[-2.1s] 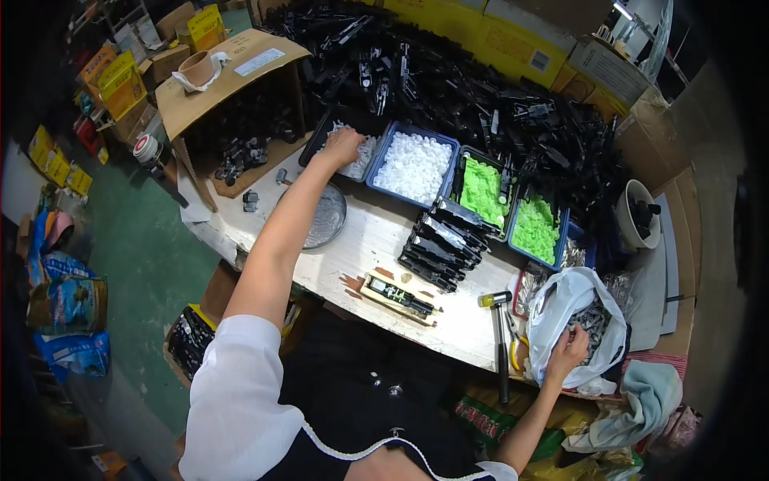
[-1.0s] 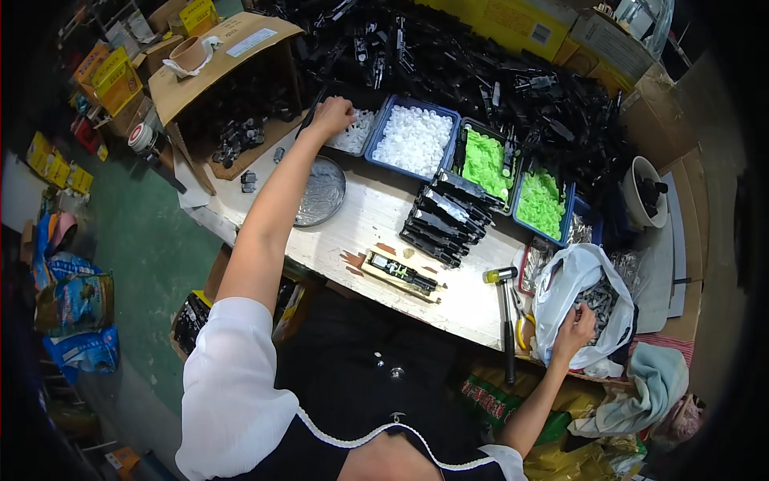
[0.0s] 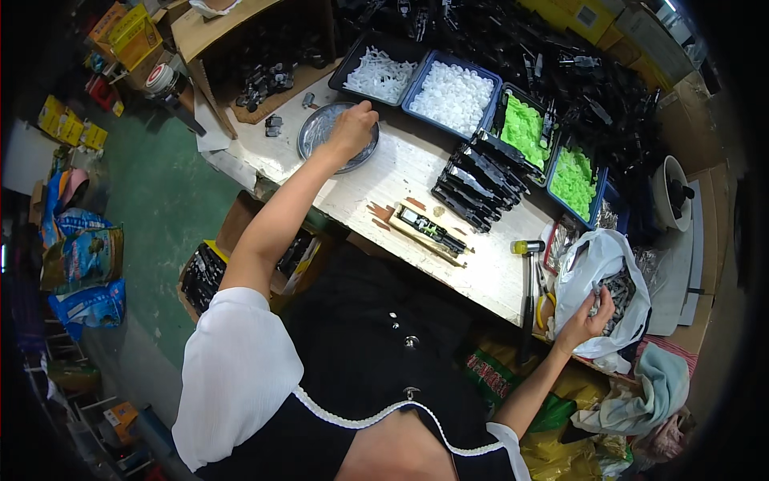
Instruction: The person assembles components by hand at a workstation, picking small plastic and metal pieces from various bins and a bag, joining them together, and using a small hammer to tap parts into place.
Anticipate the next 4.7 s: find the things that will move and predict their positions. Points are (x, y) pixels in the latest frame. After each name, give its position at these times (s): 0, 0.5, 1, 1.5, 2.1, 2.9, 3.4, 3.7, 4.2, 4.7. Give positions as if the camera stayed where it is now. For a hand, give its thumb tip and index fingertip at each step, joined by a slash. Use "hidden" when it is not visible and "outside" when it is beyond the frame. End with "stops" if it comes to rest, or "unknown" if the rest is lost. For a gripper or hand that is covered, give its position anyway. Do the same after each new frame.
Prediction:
gray plastic plunger: (597, 295) (557, 264) (453, 210) (457, 199) (445, 223) (480, 243) (452, 242) (449, 236) (448, 232) (444, 238)
thin translucent plastic pin: (371, 113) (360, 115) (431, 190) (443, 186) (434, 215) (470, 237) (441, 235) (437, 230) (437, 226) (433, 232)
left hand: (370, 123)/(372, 119) (360, 119)/(360, 114) (419, 187)/(424, 181) (430, 192)/(434, 186) (422, 211)/(428, 210) (416, 209)/(419, 199) (427, 237)/(432, 222) (427, 236)/(434, 218) (429, 234)/(432, 219) (427, 236)/(425, 234)
right hand: (595, 296)/(603, 290) (555, 272)/(564, 265) (457, 224)/(466, 215) (459, 215)/(467, 205) (451, 238)/(446, 233) (484, 253)/(490, 246) (466, 252)/(469, 244) (460, 247)/(462, 237) (460, 243)/(462, 234) (465, 256)/(457, 248)

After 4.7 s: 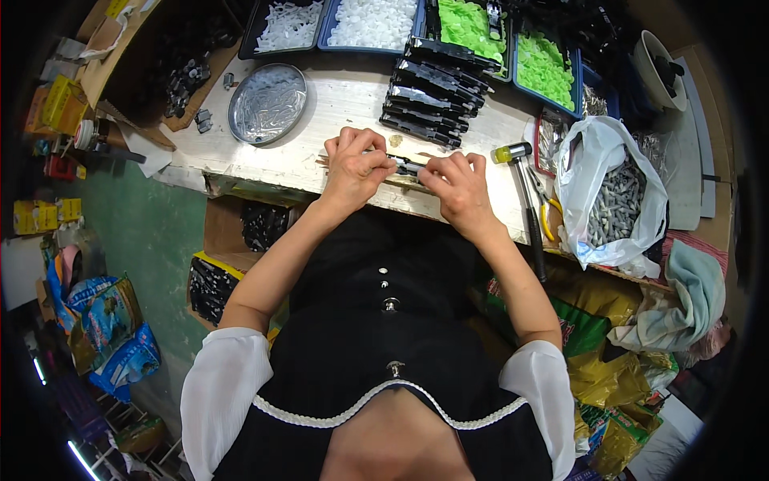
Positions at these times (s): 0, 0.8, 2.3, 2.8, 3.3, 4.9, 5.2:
hammer with yellow face and black handle: (527, 203) (527, 203) (527, 203) (527, 203) (527, 203) (521, 193) (515, 189)
black plastic cover: hidden hidden hidden (591, 36) (473, 130) (407, 173) (405, 161)
left hand: (392, 169)/(388, 167) (397, 170)/(394, 168) (390, 163)/(389, 160) (388, 172)/(385, 170) (392, 169)/(397, 162) (362, 174)/(389, 166) (367, 170)/(395, 162)
right hand: (441, 179)/(428, 172) (442, 185)/(429, 177) (565, 70)/(567, 62) (578, 39)/(584, 24) (468, 144)/(470, 122) (513, 186)/(518, 182) (505, 175)/(506, 162)

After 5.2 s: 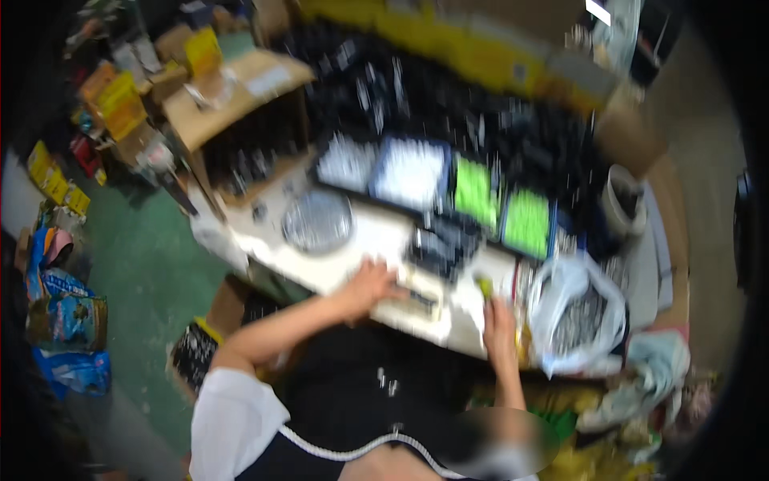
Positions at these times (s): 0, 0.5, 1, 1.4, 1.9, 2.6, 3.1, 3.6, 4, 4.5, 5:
hammer with yellow face and black handle: (493, 319) (463, 326) (449, 320) (467, 327) (473, 324) (463, 327) (461, 319) (448, 293) (442, 286) (453, 296) (497, 327)
black plastic housing: (412, 298) (412, 298) (412, 298) (412, 298) (412, 298) (412, 298) (412, 298) (412, 298) (412, 298) (412, 298) (448, 260)
black plastic cover: (412, 295) (413, 305) (406, 289) (409, 293) (417, 296) (414, 292) (410, 291) (408, 293) (405, 290) (407, 293) (449, 257)
left hand: (382, 298)/(405, 295) (385, 300)/(405, 301) (390, 292)/(403, 289) (388, 300)/(410, 295) (387, 301)/(414, 299) (384, 289)/(407, 291) (381, 286)/(406, 277) (382, 290)/(401, 262) (401, 320)/(415, 306) (397, 312)/(407, 302) (430, 265)/(439, 254)
right hand: (486, 310)/(488, 300) (448, 315)/(456, 313) (437, 311)/(441, 310) (438, 308)/(445, 307) (438, 309)/(447, 305) (449, 311)/(451, 294) (444, 309)/(446, 301) (430, 285)/(433, 279) (423, 274)/(422, 266) (441, 284)/(443, 283) (494, 306)/(496, 292)

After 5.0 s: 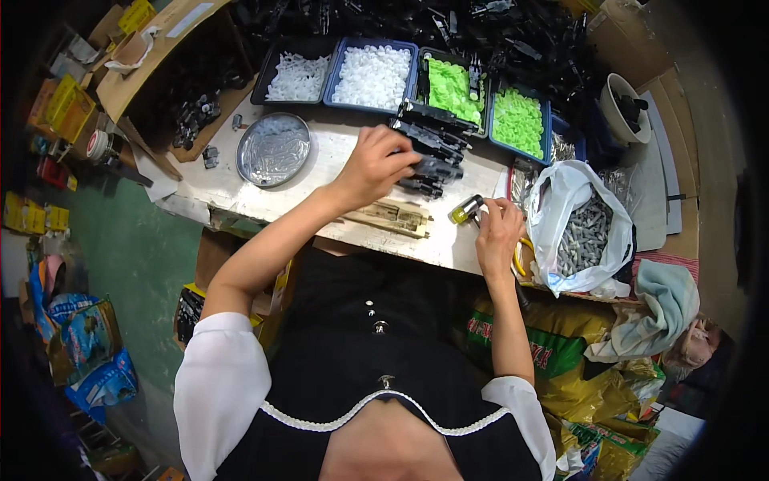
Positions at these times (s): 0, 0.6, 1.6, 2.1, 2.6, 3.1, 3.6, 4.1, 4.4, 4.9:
black plastic housing: (427, 167) (413, 157) hidden hidden hidden hidden hidden hidden hidden hidden
black plastic cover: (427, 164) (413, 153) hidden hidden hidden hidden hidden hidden hidden hidden
black plastic housing: hidden hidden hidden (459, 20) (370, 214) (386, 212) (387, 215) (362, 202) (363, 213) (375, 213)
small gray block: hidden hidden hidden (211, 165) (210, 170) (219, 154) (219, 155) (211, 156) (323, 191) (353, 199)
left hand: (406, 174)/(414, 161) (359, 137)/(360, 119) (218, 176)/(215, 174) (215, 169)/(207, 159) (220, 175)/(213, 165) (224, 160)/(217, 151) (225, 162)/(220, 150) (221, 168)/(216, 157) (323, 201)/(325, 186) (358, 209)/(359, 196)
right hand: (487, 216)/(488, 201) (471, 78)/(466, 75) (417, 12)/(418, 5) (465, 33)/(460, 19) (384, 218)/(382, 207) (356, 226)/(357, 192) (352, 228)/(354, 191) (369, 210)/(367, 191) (384, 196)/(383, 195) (380, 200)/(383, 203)

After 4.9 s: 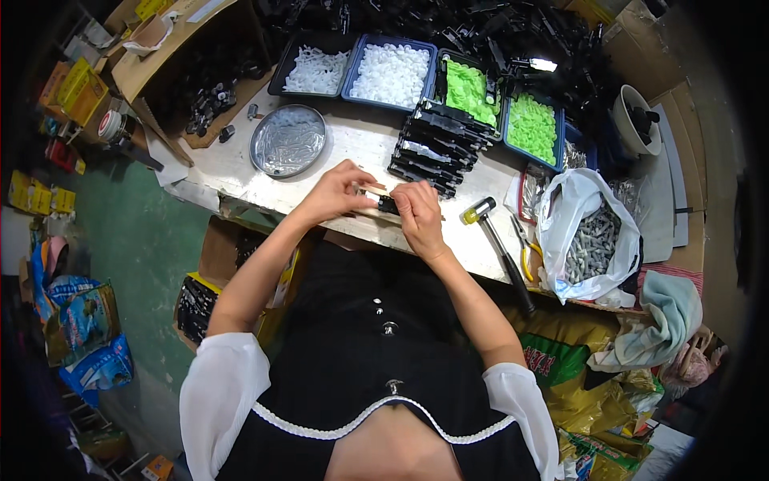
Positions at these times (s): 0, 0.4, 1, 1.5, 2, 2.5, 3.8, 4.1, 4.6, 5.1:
black plastic housing: (392, 206) (388, 201) (412, 209) stops
small white plastic cap: hidden hidden hidden (384, 70) (381, 100) (403, 169) (414, 205) (406, 200) (406, 189) (383, 193)
small metal spring: hidden hidden hidden hidden hidden hidden (420, 203) (421, 198) (412, 193) (438, 198)
left hand: (371, 204)/(374, 191) (368, 194)/(366, 194) (387, 90)/(378, 81) (383, 75)/(383, 69) (379, 103)/(384, 96) (397, 171)/(403, 163) (413, 213)/(420, 189) (403, 205)/(409, 190) (396, 192)/(404, 182) (377, 195)/(384, 187)
right hand: (395, 195)/(397, 198) (393, 192)/(395, 196) (540, 207)/(540, 202) (530, 191)/(531, 189) (534, 187)/(533, 186) (532, 196)/(530, 193) (423, 208)/(424, 206) (425, 206)/(427, 197) (413, 196)/(417, 195) (392, 201)/(393, 199)

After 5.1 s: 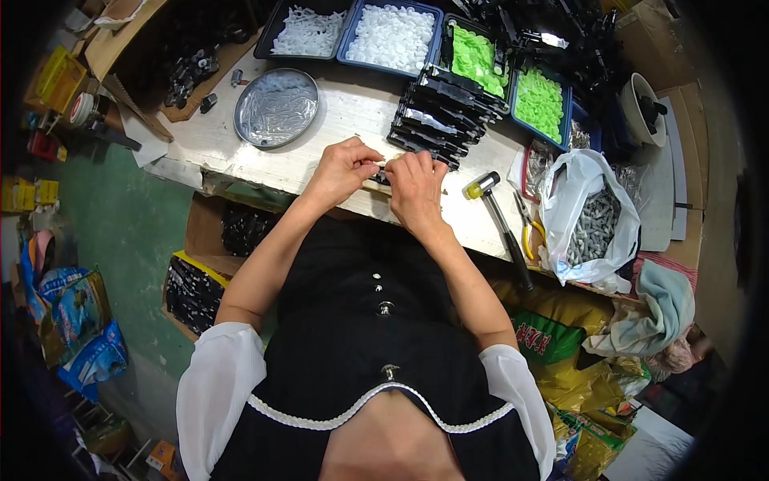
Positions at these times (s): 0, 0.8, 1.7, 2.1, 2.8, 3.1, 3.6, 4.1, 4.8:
small metal spring: (443, 172) (479, 180) (491, 177) (496, 166) (445, 165) (429, 172) (434, 170) (432, 175) (429, 176)
small green plastic piece: hidden hidden (459, 42) (469, 34) (420, 177) (423, 180) stops
left hand: (374, 166)/(382, 157) (400, 93)/(400, 87) (465, 37)/(462, 39) (469, 25)/(470, 29) (412, 179)/(421, 172) (417, 184)/(425, 179) (421, 183)/(425, 178) (419, 186)/(424, 180) (417, 188)/(422, 180)
right hand: (391, 173)/(392, 170) (476, 188)/(478, 180) (493, 182)/(494, 176) (496, 171)/(499, 166) (449, 169)/(445, 164) (435, 173)/(430, 169) stops

